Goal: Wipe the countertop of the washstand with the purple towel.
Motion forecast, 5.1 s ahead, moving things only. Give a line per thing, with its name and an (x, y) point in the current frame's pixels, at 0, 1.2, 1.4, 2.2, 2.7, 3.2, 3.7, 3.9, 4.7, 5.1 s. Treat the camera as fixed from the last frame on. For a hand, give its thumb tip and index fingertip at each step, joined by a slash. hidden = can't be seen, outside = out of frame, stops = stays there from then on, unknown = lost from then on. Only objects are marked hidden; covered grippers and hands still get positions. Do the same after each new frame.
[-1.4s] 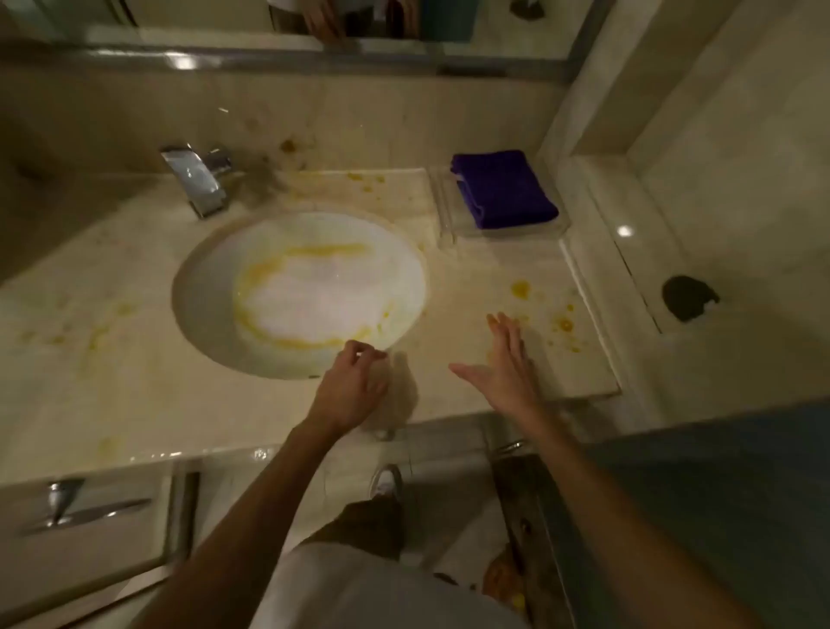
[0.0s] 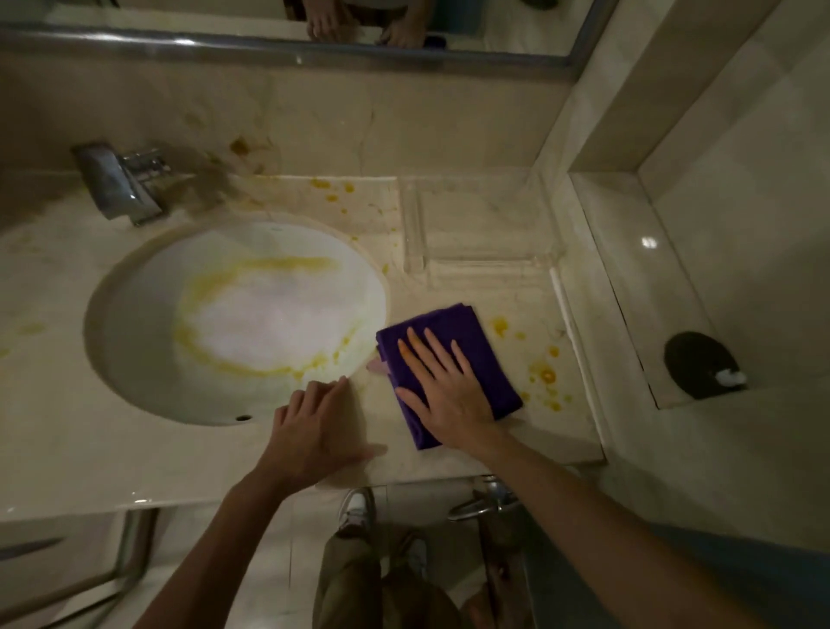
purple towel: (447, 372) (523, 348) (545, 376) (411, 432) (72, 445) outside outside outside outside outside
left hand: (378, 448)/(341, 376) (308, 514)/(305, 404) (309, 515)/(305, 406) (238, 501)/(209, 425) (44, 436)/(38, 419) outside outside outside outside outside
right hand: (400, 387)/(407, 344) (485, 348)/(501, 314) (505, 377)/(524, 337) (400, 452)/(390, 405) (68, 482)/(60, 435) outside outside outside outside outside

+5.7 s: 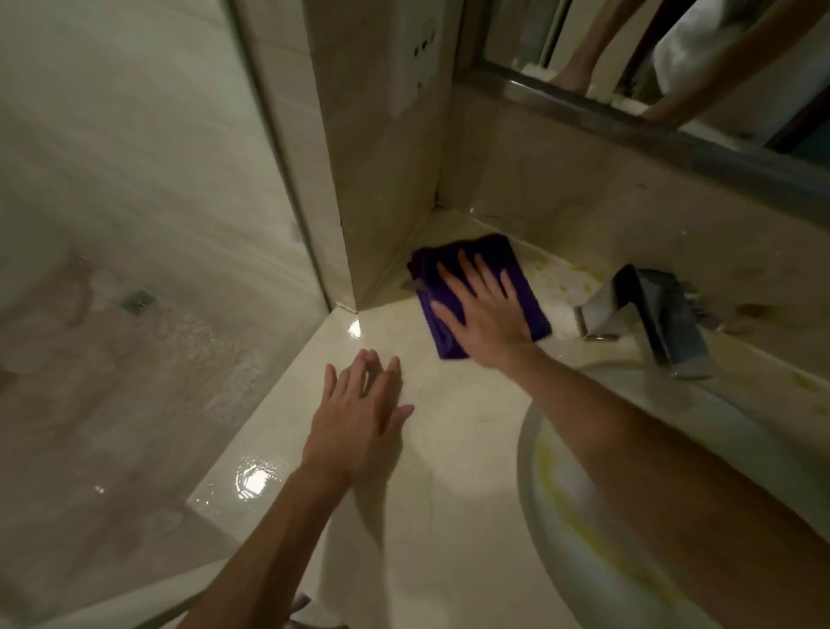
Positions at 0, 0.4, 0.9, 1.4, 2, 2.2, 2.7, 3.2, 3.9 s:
purple towel: (477, 294) (486, 332) (489, 320) (495, 271) (458, 268) (461, 335) (509, 303) (520, 173) (498, 176)
left hand: (411, 400)/(394, 352) (410, 401)/(395, 352) (412, 403)/(397, 352) (411, 404)/(394, 352) (394, 375)/(388, 354) (386, 391)/(375, 362) (451, 387)/(434, 342) stops
right hand: (439, 305)/(446, 270) (440, 347)/(454, 303) (462, 350)/(452, 303) (457, 293)/(465, 253) (407, 278)/(434, 241) (405, 363)/(426, 308) (464, 321)/(496, 266) (547, 160)/(571, 144) (502, 188)/(469, 180)

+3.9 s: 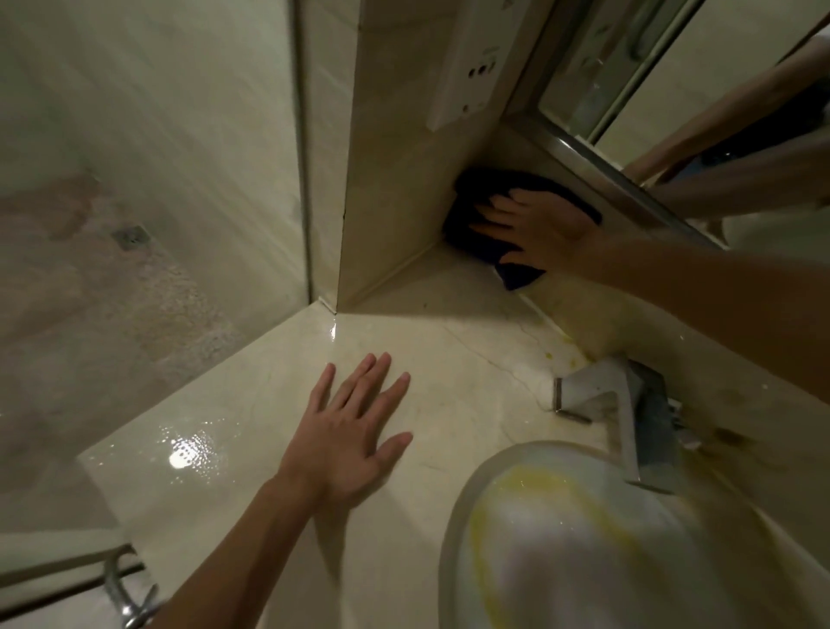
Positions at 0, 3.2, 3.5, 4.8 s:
purple towel: (516, 226) hidden (634, 340) (810, 599)
left hand: (407, 425)/(406, 367) (475, 440)/(481, 388) (477, 445)/(483, 390) (497, 461)/(505, 413)

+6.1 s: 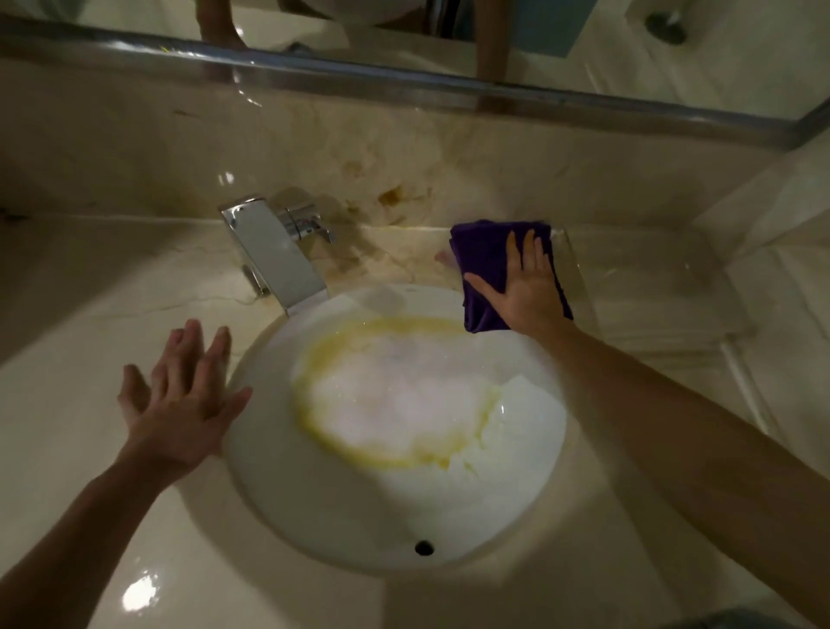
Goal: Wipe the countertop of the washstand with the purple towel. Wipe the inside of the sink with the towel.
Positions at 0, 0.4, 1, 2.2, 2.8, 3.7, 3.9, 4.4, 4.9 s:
purple towel: (508, 275) (546, 367) (449, 281) (487, 390) (497, 420) (328, 374) (415, 347) (342, 457) (454, 438)
right hand: (469, 281)/(515, 252) (499, 393)/(546, 323) (435, 286)/(435, 245) (492, 394)/(485, 364) (489, 432)/(476, 415) (337, 389)/(307, 360) (427, 363)/(412, 328) (351, 496)/(329, 450) (451, 473)/(422, 434)

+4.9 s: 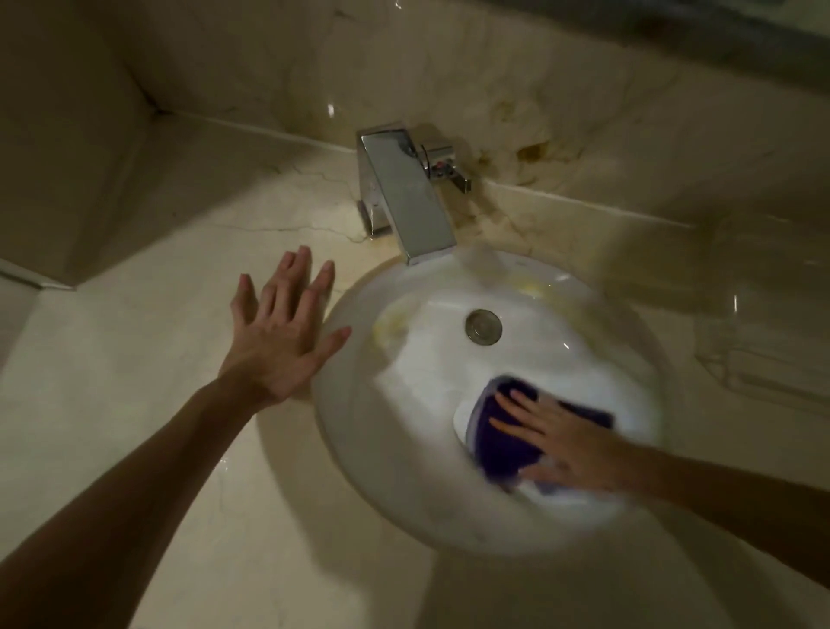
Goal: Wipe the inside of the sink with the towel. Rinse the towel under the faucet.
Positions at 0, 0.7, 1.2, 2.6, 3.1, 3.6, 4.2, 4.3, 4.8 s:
purple towel: (532, 431) (433, 308) (595, 390) (416, 355) (431, 361) (431, 361) (420, 356) (422, 360) (432, 340)
left hand: (348, 323)/(328, 258) (344, 325)/(325, 262) (346, 325)/(325, 263) (343, 320)/(328, 261) (346, 325)/(326, 262) (379, 391)/(388, 368) (406, 359)/(395, 348) (407, 368)/(392, 342) (462, 332)/(445, 299)
right hand: (516, 463)/(495, 415) (460, 292)/(407, 303) (599, 415)/(577, 394) (389, 394)/(389, 340) (467, 243)/(473, 236) (480, 166)/(471, 164) (422, 322)/(437, 316) (418, 317)/(422, 312) (425, 270)/(425, 289)

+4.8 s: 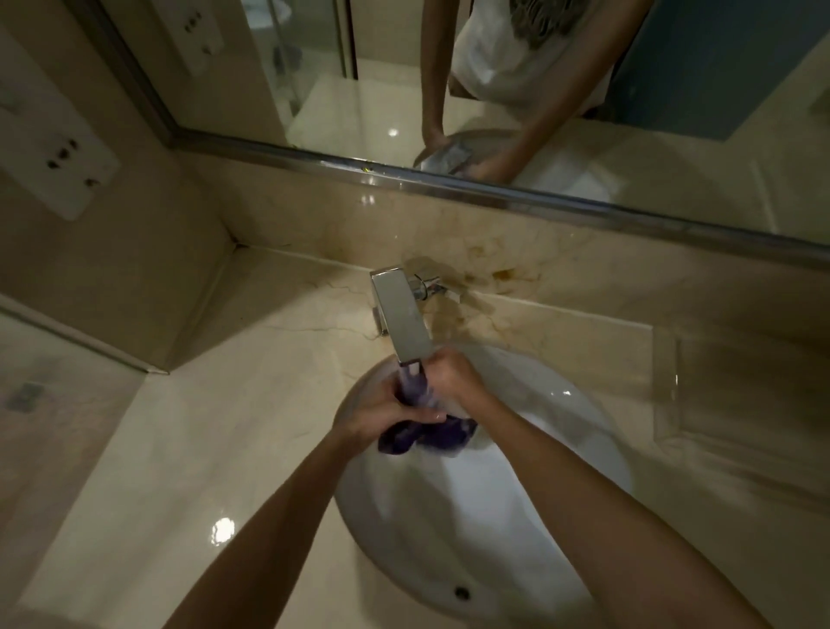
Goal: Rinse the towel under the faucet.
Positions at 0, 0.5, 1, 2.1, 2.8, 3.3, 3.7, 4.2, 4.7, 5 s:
purple towel: (423, 420) (399, 419) (419, 392) (416, 406) (435, 388) (452, 380) (420, 417) (414, 433) (390, 418) (391, 394)
left hand: (444, 415)/(435, 387) (402, 361)/(410, 378) (394, 353)/(397, 363) (405, 420)/(392, 388) (414, 418)/(419, 387) (410, 395)/(408, 384) (403, 386)/(432, 380) (416, 461)/(417, 454) (407, 455)/(401, 430) (366, 433)/(366, 391)
right hand: (421, 363)/(422, 377) (407, 358)/(410, 365) (431, 332)/(433, 363) (455, 391)/(446, 379) (458, 335)/(456, 350) (420, 391)/(392, 405) (431, 465)/(412, 442) (450, 411)/(442, 399) (426, 407)/(424, 399) (420, 413)/(418, 397)

